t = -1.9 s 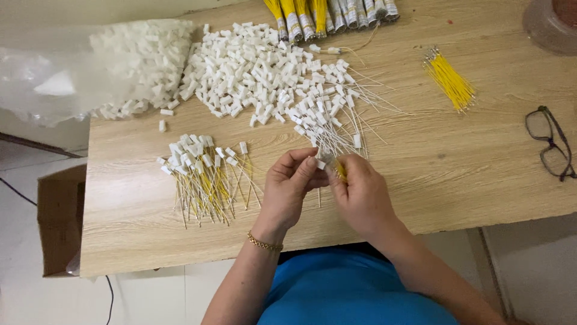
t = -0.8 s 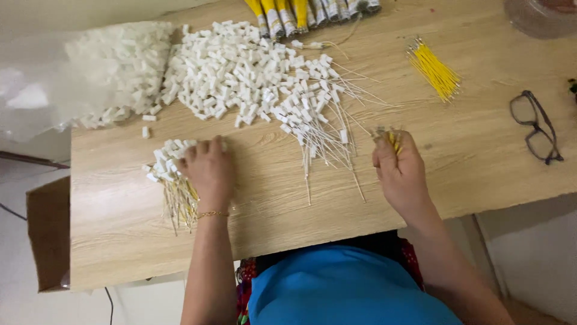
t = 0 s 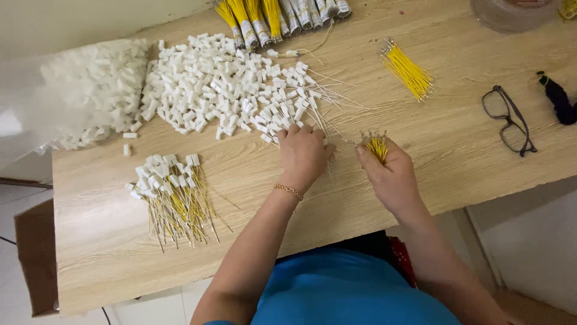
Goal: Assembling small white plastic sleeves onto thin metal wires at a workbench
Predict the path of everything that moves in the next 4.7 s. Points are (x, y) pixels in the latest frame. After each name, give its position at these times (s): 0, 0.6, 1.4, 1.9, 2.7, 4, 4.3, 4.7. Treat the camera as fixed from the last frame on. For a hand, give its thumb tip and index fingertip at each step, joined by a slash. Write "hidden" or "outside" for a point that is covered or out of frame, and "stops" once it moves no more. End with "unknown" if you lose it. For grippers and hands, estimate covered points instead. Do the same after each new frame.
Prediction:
bunch of yellow wires: (378, 150) (352, 146) (337, 160) (332, 163) (326, 165) (354, 145) (354, 149) (342, 155)
white plastic sleeve with wire: hidden (310, 140) (307, 162) (294, 154) (299, 159) hidden hidden hidden
left hand: (330, 147)/(321, 141) (310, 142)/(311, 133) (308, 156)/(308, 148) (285, 151)/(291, 141) (292, 156)/(289, 151) (250, 145)/(249, 142) (270, 145)/(263, 137) (273, 145)/(265, 136)
right hand: (363, 149)/(365, 159) (336, 141)/(332, 160) (309, 161)/(313, 158) (314, 158)/(314, 161) (314, 163)/(311, 170) (342, 140)/(338, 152) (336, 146)/(339, 158) (325, 158)/(325, 160)

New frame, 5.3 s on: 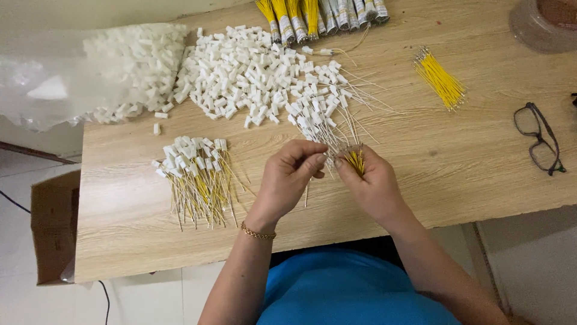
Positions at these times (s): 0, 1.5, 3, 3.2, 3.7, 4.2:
bunch of yellow wires: (355, 161) (359, 162) (343, 164) (379, 143) (385, 138) (371, 143)
white plastic sleeve with wire: (325, 156) (324, 155) (324, 161) (279, 153) hidden hidden
left hand: (323, 157)/(325, 145) (318, 152)/(320, 142) (320, 159)/(321, 152) (273, 148)/(277, 141) (279, 136)/(282, 124) (295, 134)/(293, 125)
right hand: (339, 159)/(338, 159) (340, 155)/(341, 166) (335, 161)/(333, 162) (363, 135)/(351, 147) (372, 130)/(366, 151) (357, 140)/(357, 152)

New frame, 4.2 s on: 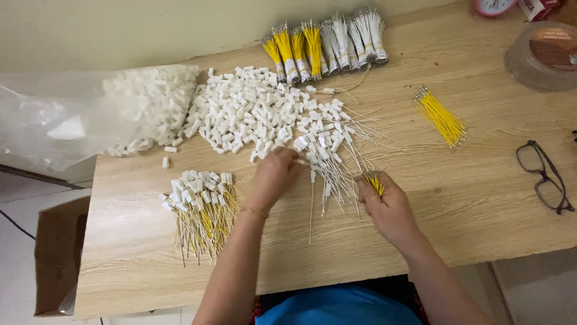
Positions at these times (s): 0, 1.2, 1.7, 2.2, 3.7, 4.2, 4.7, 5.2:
bunch of yellow wires: (375, 184) (362, 206) (360, 202) (351, 207) (354, 196) (344, 196) (334, 194) (335, 188)
white plastic sleeve with wire: (298, 160) (321, 195) (327, 197) (329, 200) hidden (244, 210) stops
white plastic sleeve with wire: hidden hidden hidden hidden (315, 182) (319, 192) (313, 194) (305, 197)
left hand: (300, 169)/(298, 160) (312, 187)/(324, 182) (319, 193)/(326, 186) (322, 196)/(327, 190) (321, 194)/(319, 172) (322, 195)/(323, 187) (312, 191)/(315, 186) (301, 184)/(305, 183)
right hand: (361, 180)/(361, 192) (339, 205)/(341, 205) (345, 198)/(344, 201) (345, 202)/(345, 201) (339, 191)/(337, 205) (330, 194)/(330, 202) (316, 195)/(324, 198) (316, 182)/(318, 199)

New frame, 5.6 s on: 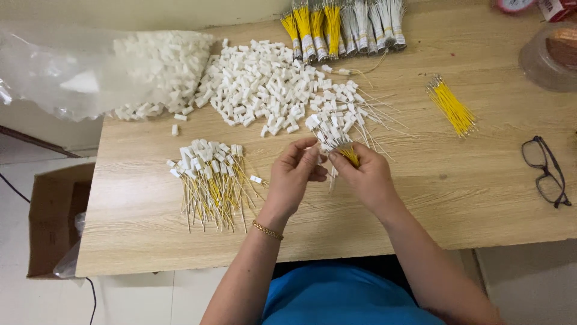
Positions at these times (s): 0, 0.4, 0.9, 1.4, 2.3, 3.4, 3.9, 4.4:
bunch of yellow wires: (348, 154) (342, 161) (343, 165) (339, 160) (394, 140) (365, 157) (362, 163) (356, 164)
white plastic sleeve with wire: (322, 151) (314, 152) (315, 153) (317, 155) (256, 158) stops
white plastic sleeve with wire: (306, 144) (306, 144) (306, 144) (306, 144) (306, 144) (332, 157) (317, 154) (322, 156)
left hand: (313, 148)/(317, 144) (305, 141)/(313, 146) (307, 142)/(314, 148) (311, 142)/(313, 150) (263, 145)/(256, 145) (331, 158)/(333, 152) (325, 155)/(319, 146) (315, 148)/(324, 139)
right hand: (330, 155)/(334, 157) (330, 162)/(332, 160) (329, 167)/(336, 163) (332, 157)/(333, 159) (379, 132)/(370, 141) (350, 150)/(348, 160) (342, 164)/(343, 163) (340, 163)/(344, 161)

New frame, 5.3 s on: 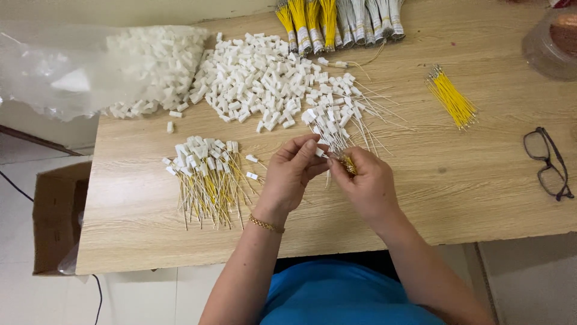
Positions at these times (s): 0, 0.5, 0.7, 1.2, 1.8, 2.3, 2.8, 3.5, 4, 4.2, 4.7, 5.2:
bunch of yellow wires: (347, 164) (349, 161) (347, 163) (363, 153) (270, 171) (280, 184) (241, 161) (361, 177) (367, 169) (366, 161) (348, 144) (357, 142)
white plastic sleeve with wire: (252, 158) (252, 158) (252, 158) (252, 158) (252, 158) (260, 168) (230, 150) hidden hidden hidden hidden hidden
white plastic sleeve with wire: (320, 153) (322, 153) (326, 158) (251, 154) hidden hidden hidden hidden hidden hidden hidden hidden
white plastic sleeve with wire: hidden hidden hidden hidden hidden hidden hidden hidden (308, 116) (302, 110) (326, 132) (323, 132)
left hand: (310, 143)/(317, 137) (314, 143)/(320, 139) (320, 147)/(324, 144) (253, 149)/(258, 146) (256, 168)/(250, 169) (256, 169)/(255, 170) (223, 145)/(218, 146) (313, 123)/(308, 105) (309, 124)/(310, 114) (295, 115)/(300, 106) (324, 134)/(325, 126) (323, 130)/(324, 135)
right hand: (331, 161)/(336, 161) (338, 155)/(342, 158) (334, 157)/(337, 157) (350, 145)/(341, 154) (266, 187)/(277, 180) (275, 201)/(290, 198) (229, 178)/(238, 181) (354, 160)/(345, 163) (360, 150)/(350, 153) (356, 142)/(347, 148) (332, 138)/(333, 157) (339, 136)/(336, 152)

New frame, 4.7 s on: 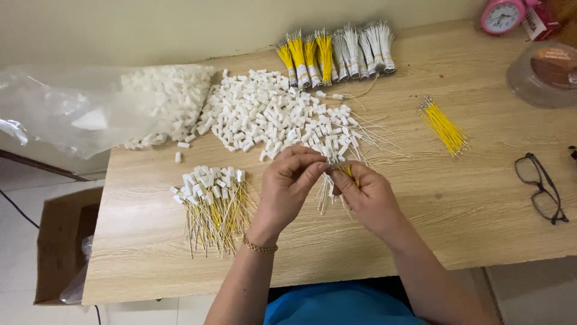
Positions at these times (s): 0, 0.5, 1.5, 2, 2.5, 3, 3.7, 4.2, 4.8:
bunch of yellow wires: (348, 174) (356, 173) (357, 175) (357, 182) (356, 178) (352, 177) (337, 178) (389, 151) (368, 162)
white plastic sleeve with wire: (326, 164) (324, 165) (317, 161) (314, 161) (314, 164) (317, 166) (315, 164) (229, 168) hidden
left hand: (325, 167)/(326, 159) (324, 163)/(325, 167) (315, 162)/(316, 148) (317, 165)/(313, 147) (313, 166)/(311, 153) (320, 167)/(316, 155) (318, 166)/(313, 158) (232, 172)/(226, 166) (309, 141)/(304, 136)
right hand: (333, 169)/(335, 187) (339, 167)/(337, 182) (339, 176)/(337, 168) (341, 182)/(341, 179) (337, 174)/(344, 178) (335, 174)/(337, 175) (330, 176)/(331, 173) (379, 146)/(366, 146) (355, 153)/(347, 151)

